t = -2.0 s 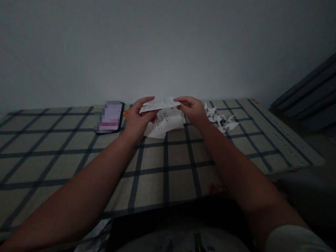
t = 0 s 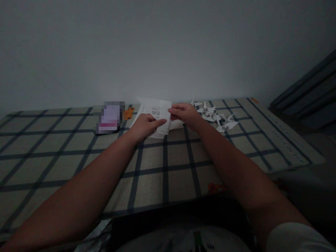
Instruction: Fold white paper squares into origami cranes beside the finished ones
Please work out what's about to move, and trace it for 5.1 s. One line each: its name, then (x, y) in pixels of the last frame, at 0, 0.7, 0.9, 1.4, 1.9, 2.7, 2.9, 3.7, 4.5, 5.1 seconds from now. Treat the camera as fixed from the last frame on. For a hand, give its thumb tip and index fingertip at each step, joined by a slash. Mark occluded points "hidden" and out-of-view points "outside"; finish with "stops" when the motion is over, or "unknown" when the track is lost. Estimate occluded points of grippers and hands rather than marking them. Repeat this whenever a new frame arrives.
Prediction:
left hand: (167, 121)/(163, 126) (167, 123)/(162, 129) (167, 124)/(161, 130) (168, 121)/(165, 121) (167, 120)/(165, 120) (163, 114)/(162, 114) (163, 113)/(161, 114) (159, 109)/(157, 109) (167, 120)/(164, 122) (168, 122)/(163, 127)
right hand: (167, 111)/(168, 113) (168, 106)/(169, 110) (168, 105)/(170, 111) (166, 110)/(169, 115) (167, 109)/(169, 114) (165, 116)/(166, 119) (164, 118)/(166, 120) (164, 120)/(166, 123) (166, 113)/(169, 115) (171, 103)/(174, 111)

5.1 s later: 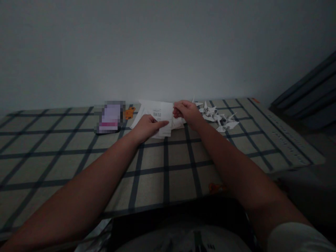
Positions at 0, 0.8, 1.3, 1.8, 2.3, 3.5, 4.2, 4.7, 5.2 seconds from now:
left hand: (169, 122)/(164, 127) (162, 112)/(160, 110) (165, 114)/(162, 114) (169, 122)/(168, 118) (162, 113)/(160, 118) (166, 116)/(163, 114) (168, 118)/(164, 115) (161, 109)/(157, 108) (129, 94)/(152, 102)
right hand: (172, 103)/(174, 110) (164, 118)/(168, 120) (166, 112)/(169, 114) (168, 110)/(173, 112) (164, 116)/(167, 118) (165, 109)/(167, 107) (165, 110)/(167, 109) (169, 107)/(170, 108) (172, 104)/(171, 105)

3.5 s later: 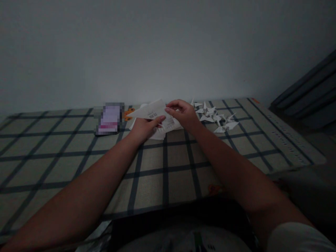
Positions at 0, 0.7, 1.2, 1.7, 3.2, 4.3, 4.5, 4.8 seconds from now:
left hand: (166, 117)/(162, 115) (167, 119)/(164, 116) (160, 111)/(156, 109) (128, 95)/(151, 103) (166, 120)/(163, 127) (155, 110)/(153, 113) (155, 110)/(154, 114) (160, 115)/(158, 115)
right hand: (165, 110)/(167, 108) (164, 111)/(166, 111) (168, 108)/(169, 110) (171, 105)/(170, 106) (166, 120)/(167, 122) (173, 112)/(174, 114) (172, 113)/(172, 115) (171, 116)/(172, 117)

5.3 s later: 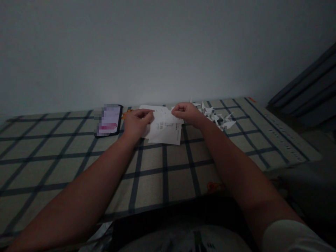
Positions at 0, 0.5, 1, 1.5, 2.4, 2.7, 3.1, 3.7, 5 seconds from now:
left hand: (152, 114)/(153, 113) (160, 115)/(159, 116) (157, 113)/(156, 115) (157, 113)/(156, 115) (149, 108)/(160, 110) (160, 114)/(160, 115) (157, 116)/(155, 111) (160, 118)/(160, 118) (162, 122)/(162, 125)
right hand: (172, 113)/(174, 115) (171, 113)/(172, 114) (175, 110)/(174, 112) (175, 110)/(172, 112) (169, 107)/(170, 109) (169, 109)/(170, 110) (172, 111)/(173, 110) (168, 118)/(168, 116) (164, 121)/(163, 121)

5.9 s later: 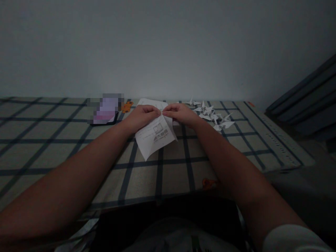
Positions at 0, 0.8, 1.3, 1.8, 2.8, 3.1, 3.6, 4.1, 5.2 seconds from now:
left hand: (161, 114)/(160, 117) (163, 117)/(161, 120) (161, 115)/(160, 117) (149, 96)/(157, 109) (161, 111)/(159, 112) stops

